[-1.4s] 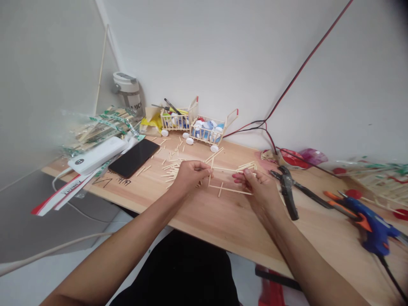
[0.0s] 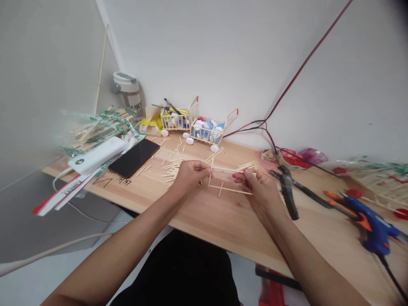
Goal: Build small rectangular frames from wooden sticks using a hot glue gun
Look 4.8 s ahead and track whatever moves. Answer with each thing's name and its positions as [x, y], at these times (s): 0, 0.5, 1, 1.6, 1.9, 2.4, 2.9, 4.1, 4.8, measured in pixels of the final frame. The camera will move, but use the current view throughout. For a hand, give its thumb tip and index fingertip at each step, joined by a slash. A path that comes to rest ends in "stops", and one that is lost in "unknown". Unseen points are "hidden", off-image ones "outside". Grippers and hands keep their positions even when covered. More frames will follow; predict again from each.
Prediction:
rectangular wooden stick frame: [229, 180] [229, 180] [229, 180] [230, 180] [232, 181] [232, 184] [241, 179] [233, 183] [234, 182]
left hand: [215, 170]/[212, 172] [215, 170]/[212, 173] [214, 170]/[212, 173] [215, 170]/[212, 171] [215, 169]/[213, 173] [216, 172]/[216, 174] [213, 169]/[209, 171] [224, 174]/[221, 172] [219, 170]/[220, 174]
right hand: [244, 169]/[242, 174] [244, 169]/[242, 174] [245, 168]/[242, 174] [246, 168]/[243, 173] [247, 171]/[246, 175] [242, 179]/[241, 183] [251, 174]/[250, 178] [243, 177]/[242, 182] [243, 176]/[242, 180]

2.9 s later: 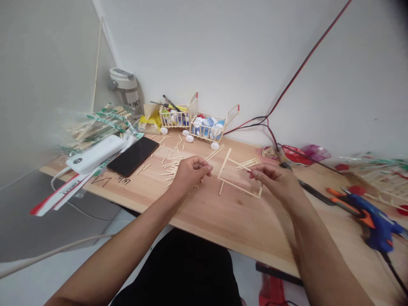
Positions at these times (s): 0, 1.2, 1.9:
rectangular wooden stick frame: [242, 177] [234, 181] [235, 180]
left hand: [213, 167]/[209, 169] [224, 172]/[222, 169] [220, 168]/[221, 172]
right hand: [252, 172]/[251, 176] [244, 175]/[243, 180] [244, 174]/[243, 178]

